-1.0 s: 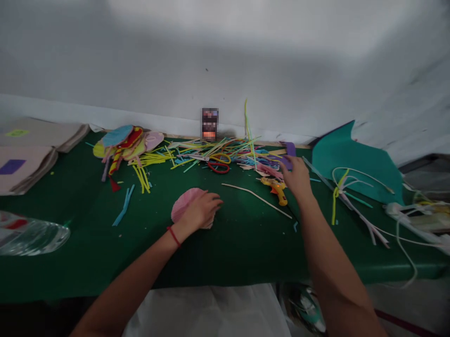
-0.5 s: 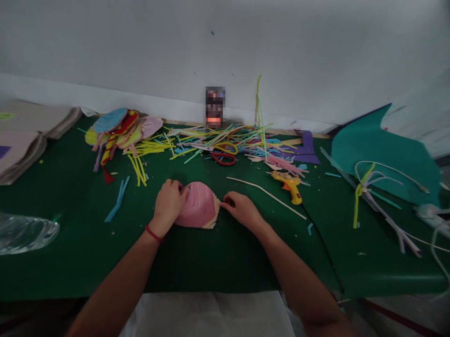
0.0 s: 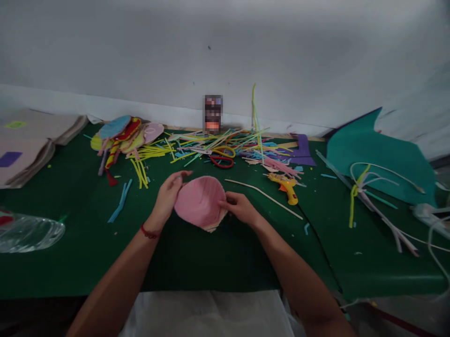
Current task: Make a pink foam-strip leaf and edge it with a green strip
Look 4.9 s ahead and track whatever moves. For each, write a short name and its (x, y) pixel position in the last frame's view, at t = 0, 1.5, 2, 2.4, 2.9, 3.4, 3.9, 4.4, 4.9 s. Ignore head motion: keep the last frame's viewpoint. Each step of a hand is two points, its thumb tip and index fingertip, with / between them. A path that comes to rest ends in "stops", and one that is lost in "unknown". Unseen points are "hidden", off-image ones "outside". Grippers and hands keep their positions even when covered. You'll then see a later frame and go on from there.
pink foam-strip leaf: (201, 203) (206, 187) (206, 187) (206, 187) (206, 187) (209, 189) (209, 192) (202, 178) (181, 147)
light green foam strip: hidden (196, 157) (190, 154) (173, 151) (257, 174) (224, 180) (217, 179) (221, 172) (206, 156)
red and yellow scissors: (217, 157) (217, 157) (217, 157) (217, 157) (217, 157) (217, 157) (216, 156) (227, 139) (232, 165)
left hand: (182, 175)/(186, 173) (186, 165)/(186, 166) (168, 159)/(167, 163) (144, 167)/(139, 172) (205, 204)/(203, 207) (195, 184)/(190, 183) (201, 184)/(196, 180) (198, 170)/(197, 169) (168, 138)/(169, 135)
right hand: (217, 203)/(220, 205) (210, 157)/(206, 156) (210, 157)/(208, 156) (213, 154)/(209, 152) (238, 178)/(228, 174) (231, 168)/(232, 169) (222, 159)/(219, 152) (229, 149)/(234, 143) (226, 170)/(233, 171)

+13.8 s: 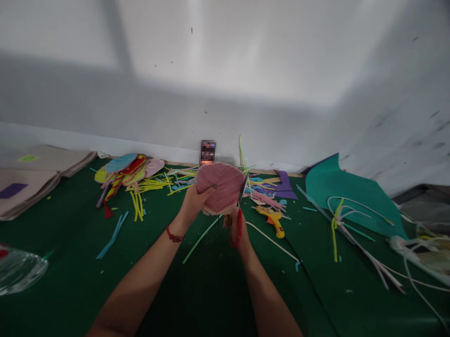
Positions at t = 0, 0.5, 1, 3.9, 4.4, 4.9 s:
pink foam-strip leaf: (220, 188) (220, 189) (222, 190) (213, 188) (211, 191) (206, 191)
left hand: (217, 188)/(215, 185) (217, 189)/(216, 186) (218, 190)/(217, 187) (211, 188)/(210, 183) (209, 189)/(208, 183) (204, 190)/(203, 185)

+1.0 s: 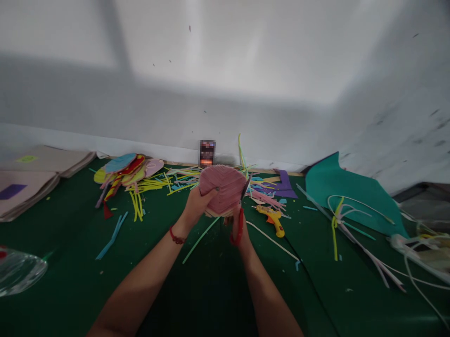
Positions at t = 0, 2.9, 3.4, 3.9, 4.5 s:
pink foam-strip leaf: (222, 190) (213, 188) (212, 191) (206, 190) (202, 182)
left hand: (218, 190)/(217, 186) (211, 187)/(210, 183) (209, 189)/(208, 183) (204, 189)/(203, 185) (199, 183)/(198, 178)

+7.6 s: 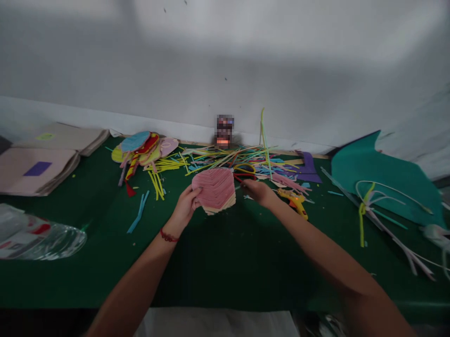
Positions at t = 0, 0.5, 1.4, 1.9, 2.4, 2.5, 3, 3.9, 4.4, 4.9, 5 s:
pink foam-strip leaf: (214, 190) (218, 208) (216, 212) (217, 213) (216, 212) (216, 212) (218, 215) (223, 204) (210, 200) stops
light green foam strip: (239, 187) (268, 190) (260, 219) (260, 234) stops
yellow glue gun: (295, 200) (295, 200) (295, 200) (295, 200) (293, 199) (296, 200) (298, 188) (253, 199) (255, 205) stops
left hand: (203, 189)/(202, 186) (211, 204)/(208, 200) (214, 237)/(218, 234) (218, 240)/(218, 236) (219, 233)/(218, 235) (219, 230)/(216, 231) (207, 216)/(200, 210) (225, 208)/(227, 205) (210, 201)/(215, 199) stops
right hand: (243, 188)/(241, 189) (278, 190)/(279, 192) (244, 226)/(245, 228) (240, 235)/(239, 238) (289, 197)/(294, 202) (294, 200)/(303, 205) (297, 192)/(296, 196) (244, 211)/(257, 201) (244, 217)/(259, 209) stops

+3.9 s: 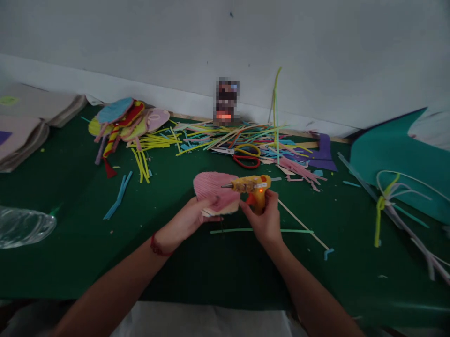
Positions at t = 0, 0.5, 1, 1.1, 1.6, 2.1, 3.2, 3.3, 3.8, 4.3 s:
pink foam-strip leaf: (217, 193) (201, 187) (200, 186) (200, 186) (199, 186) (199, 186) (202, 186) (202, 186) (203, 187) hidden
yellow glue gun: (255, 187) (255, 194) (255, 195) (256, 195) (258, 193) (262, 193) (265, 189) stops
left hand: (218, 198)/(222, 194) (200, 189)/(207, 186) stops
right hand: (242, 202)/(259, 191) (241, 209)/(260, 200) (242, 210)/(261, 200) (243, 210)/(261, 200) (246, 209)/(262, 200) (251, 207)/(266, 199) (256, 205)/(268, 200) (257, 205)/(268, 200) (259, 203)/(267, 198) (261, 199)/(270, 195)

